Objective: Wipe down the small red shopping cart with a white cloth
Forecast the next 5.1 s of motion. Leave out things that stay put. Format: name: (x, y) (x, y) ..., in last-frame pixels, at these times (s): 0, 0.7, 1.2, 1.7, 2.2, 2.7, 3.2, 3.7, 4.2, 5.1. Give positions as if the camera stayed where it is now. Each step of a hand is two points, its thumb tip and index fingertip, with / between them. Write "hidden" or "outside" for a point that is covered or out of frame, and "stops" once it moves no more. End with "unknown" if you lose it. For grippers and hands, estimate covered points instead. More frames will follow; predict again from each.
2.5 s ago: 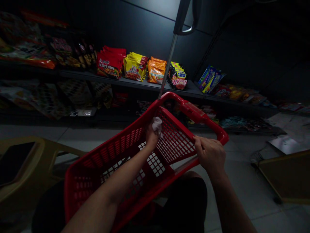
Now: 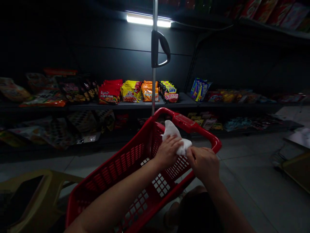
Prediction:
small red shopping cart: (143, 172) (144, 171) (145, 172) (143, 176) (142, 183) (137, 181) (138, 168) (143, 157) (142, 157) (140, 154)
white cloth: (175, 137) (180, 144) (181, 143) (186, 147) (212, 149) (184, 164) (193, 154) (171, 164) (174, 176) (161, 167)
left hand: (176, 152)/(183, 143) (177, 151)/(184, 141) (179, 155)/(186, 143) (187, 162)/(193, 151) (195, 196)/(189, 162) (170, 195)/(179, 182) (159, 184)/(165, 181) (158, 171)/(161, 165) (163, 162)/(162, 166) (160, 149)/(159, 156)
right hand: (188, 149)/(190, 155) (190, 146)/(191, 152) (190, 147)/(191, 155) (195, 147)/(192, 152) (218, 153)/(218, 145) (186, 169)/(181, 165) (196, 160)/(191, 156) (176, 174)/(169, 171) (174, 178)/(173, 171) (158, 174)/(160, 162)

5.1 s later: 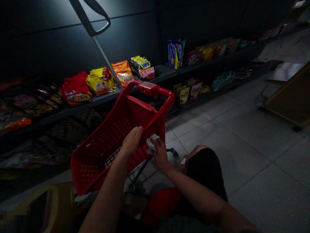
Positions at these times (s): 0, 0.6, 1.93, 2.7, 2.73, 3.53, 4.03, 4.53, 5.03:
small red shopping cart: (122, 139) (124, 139) (124, 137) (121, 140) (122, 140) (123, 141) (116, 140) (114, 139) (109, 140)
white cloth: (152, 142) (161, 129) (164, 145) hidden hidden (175, 108) (172, 110) (151, 143) (142, 117)
left hand: (141, 128)/(144, 134) (144, 129)/(144, 137) (145, 129)/(145, 134) (144, 131)/(146, 136) (145, 131)/(146, 136) (148, 134)/(149, 139) (140, 137)/(142, 142) (124, 140)/(130, 144) (126, 136)/(129, 144)
right hand: (151, 150)/(149, 139) (160, 138)/(160, 127) (162, 145)/(166, 139) unknown

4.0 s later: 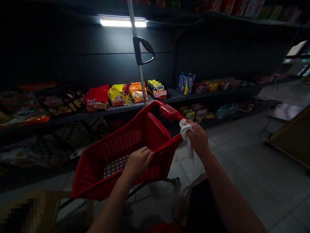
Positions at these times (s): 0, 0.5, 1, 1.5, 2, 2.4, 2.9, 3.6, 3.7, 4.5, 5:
small red shopping cart: (130, 152) (129, 150) (124, 150) (123, 151) (125, 150) (128, 149) (130, 145) (133, 143) (130, 146) (129, 163) (136, 156)
white cloth: (186, 133) (168, 161) (160, 135) (157, 125) (155, 116) (166, 114) (174, 131) (151, 174) (149, 180) (168, 144) (170, 132)
left hand: (153, 153)/(152, 158) (139, 153)/(142, 158) (141, 150)/(141, 158) (137, 155)/(138, 164) (136, 153)/(136, 164) (132, 154)/(133, 164) (135, 153)/(138, 152) (144, 150)/(147, 136) (144, 153)/(150, 142) (120, 186)/(126, 197) (112, 168)/(113, 185)
right hand: (188, 130)/(183, 124) (168, 158)/(161, 152) (167, 137)/(158, 136) (163, 125)/(156, 125) (157, 117)/(157, 119) (168, 116)/(164, 114) (178, 141)/(173, 133) (148, 179)/(150, 172) (147, 184)/(150, 175) (174, 147)/(165, 142) (172, 135)/(172, 136)

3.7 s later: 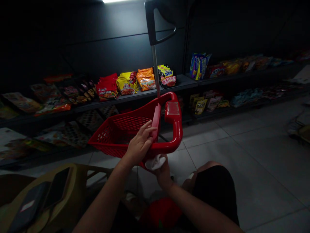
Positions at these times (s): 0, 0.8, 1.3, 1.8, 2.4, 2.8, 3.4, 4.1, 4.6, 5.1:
small red shopping cart: (137, 131) (136, 145) (143, 140) (138, 135) (138, 135) (145, 136) (146, 137) (145, 133) (145, 142) (145, 139)
white cloth: (155, 162) (174, 130) (176, 118) (175, 112) (178, 114) (176, 136) (138, 173) (164, 141) (177, 128) (190, 117)
left hand: (151, 138)/(157, 129) (128, 164)/(134, 173) (121, 149)/(124, 163) (136, 169)/(144, 155) (127, 159)/(137, 153) (137, 152)/(145, 148) (134, 144)/(142, 129) (141, 151)/(149, 140) (129, 170)/(142, 159) (122, 160)/(132, 157)
right hand: (154, 166)/(157, 158) (180, 133)/(170, 128) (178, 121)/(178, 122) (173, 112)/(177, 116) (177, 121)/(176, 115) (167, 151)/(175, 137) (132, 195)/(124, 184) (164, 151)/(160, 144) (181, 138)/(176, 127) (194, 127)/(186, 121)

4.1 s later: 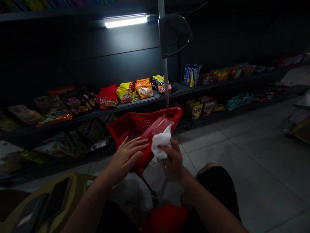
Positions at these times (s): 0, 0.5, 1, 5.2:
small red shopping cart: (144, 136) (144, 144) (145, 141) (141, 141)
white cloth: (161, 142) (172, 130) (184, 119) (208, 62)
left hand: (141, 152)/(148, 142) (131, 169)/(142, 159) (124, 161)/(133, 158) (129, 163)/(135, 164)
right hand: (163, 152)/(158, 145) (176, 139)/(172, 129) (188, 128)/(181, 123) (207, 48)/(204, 48)

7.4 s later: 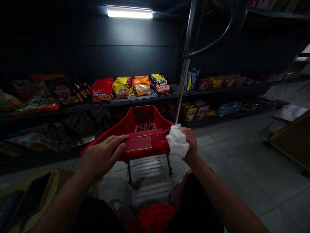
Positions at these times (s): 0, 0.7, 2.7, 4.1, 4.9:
small red shopping cart: (139, 135) (139, 136) (131, 140) (122, 137) (126, 135)
white cloth: (177, 141) (173, 147) (158, 155) (145, 145) (148, 144)
left hand: (122, 145)/(126, 136) (111, 143)/(114, 138) (119, 151)/(117, 157) (102, 164)/(104, 172) (101, 164)/(103, 171)
right hand: (174, 142)/(174, 133) (168, 151)/(168, 146) (150, 160)/(155, 151) (143, 146)/(143, 143) (145, 153)/(143, 146)

